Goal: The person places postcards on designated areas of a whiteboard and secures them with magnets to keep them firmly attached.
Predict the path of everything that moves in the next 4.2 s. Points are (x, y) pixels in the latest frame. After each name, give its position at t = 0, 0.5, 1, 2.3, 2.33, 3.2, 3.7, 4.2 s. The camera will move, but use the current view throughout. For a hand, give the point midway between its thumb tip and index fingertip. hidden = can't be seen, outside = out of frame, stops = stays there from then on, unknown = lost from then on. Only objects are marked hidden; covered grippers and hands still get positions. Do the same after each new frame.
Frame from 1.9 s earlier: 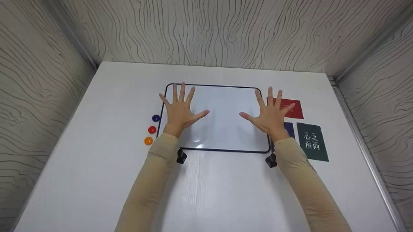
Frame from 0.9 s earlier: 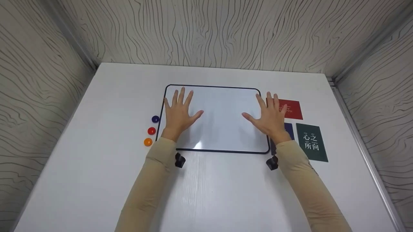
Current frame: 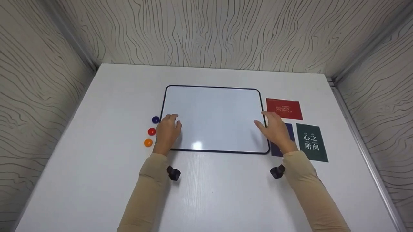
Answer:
left hand: (184, 124) (170, 128) (163, 129) stops
right hand: (263, 123) (270, 132) (280, 138) (298, 149) stops

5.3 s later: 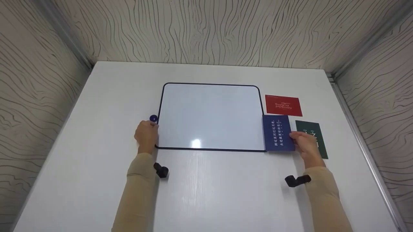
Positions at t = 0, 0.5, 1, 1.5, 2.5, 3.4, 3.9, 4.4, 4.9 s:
blue postcard: (278, 133) (267, 134) (253, 134) (242, 133) (217, 132) (206, 132) (202, 132) stops
left hand: (162, 131) (161, 131) (161, 131) (162, 133) (161, 134) (162, 134) (160, 134) (156, 134) (153, 135)
right hand: (293, 139) (283, 140) (269, 142) (258, 142) (230, 145) (210, 148) stops

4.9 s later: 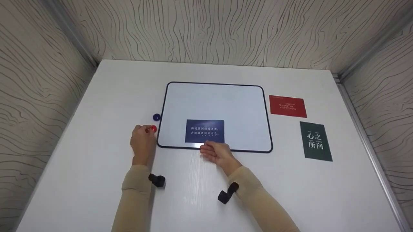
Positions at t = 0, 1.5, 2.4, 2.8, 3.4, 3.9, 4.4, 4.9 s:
orange round magnet: hidden (149, 140) (149, 139) (151, 137) (159, 136) (167, 133) (175, 130) (181, 128)
left hand: (156, 133) (156, 144) (155, 142) (159, 141) (167, 139) (174, 137) (182, 134) (188, 132)
right hand: (210, 148) (276, 138) stops

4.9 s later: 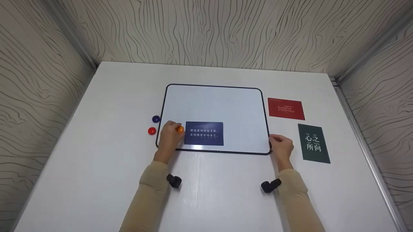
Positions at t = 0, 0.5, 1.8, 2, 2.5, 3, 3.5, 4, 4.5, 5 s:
orange round magnet: (181, 130) (189, 127) (202, 123) stops
left hand: (187, 134) (197, 131) (209, 128) (209, 127) (210, 126) (209, 127) (209, 127) (209, 127) (204, 126) (189, 129)

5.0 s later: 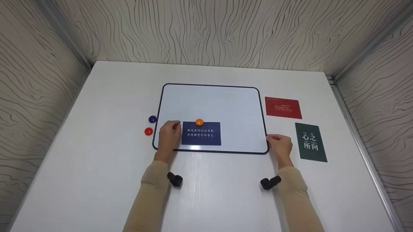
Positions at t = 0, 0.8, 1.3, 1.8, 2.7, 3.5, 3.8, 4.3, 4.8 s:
left hand: (186, 129) (165, 137) (162, 139) stops
right hand: (273, 141) (273, 141) (275, 142) (283, 143) (319, 148) (328, 153) (325, 156) (324, 158) (327, 156)

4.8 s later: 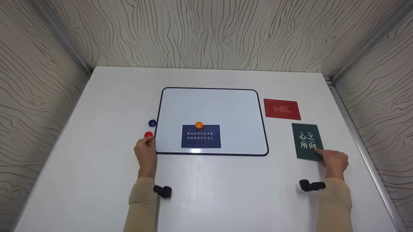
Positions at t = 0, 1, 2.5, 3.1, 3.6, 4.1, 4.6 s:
dark green postcard: (308, 142) (298, 138) (258, 135) (247, 135) (240, 134) (237, 133) (236, 133)
right hand: (327, 157) (312, 156) (275, 149) (264, 148) (257, 148) (252, 148) (253, 147)

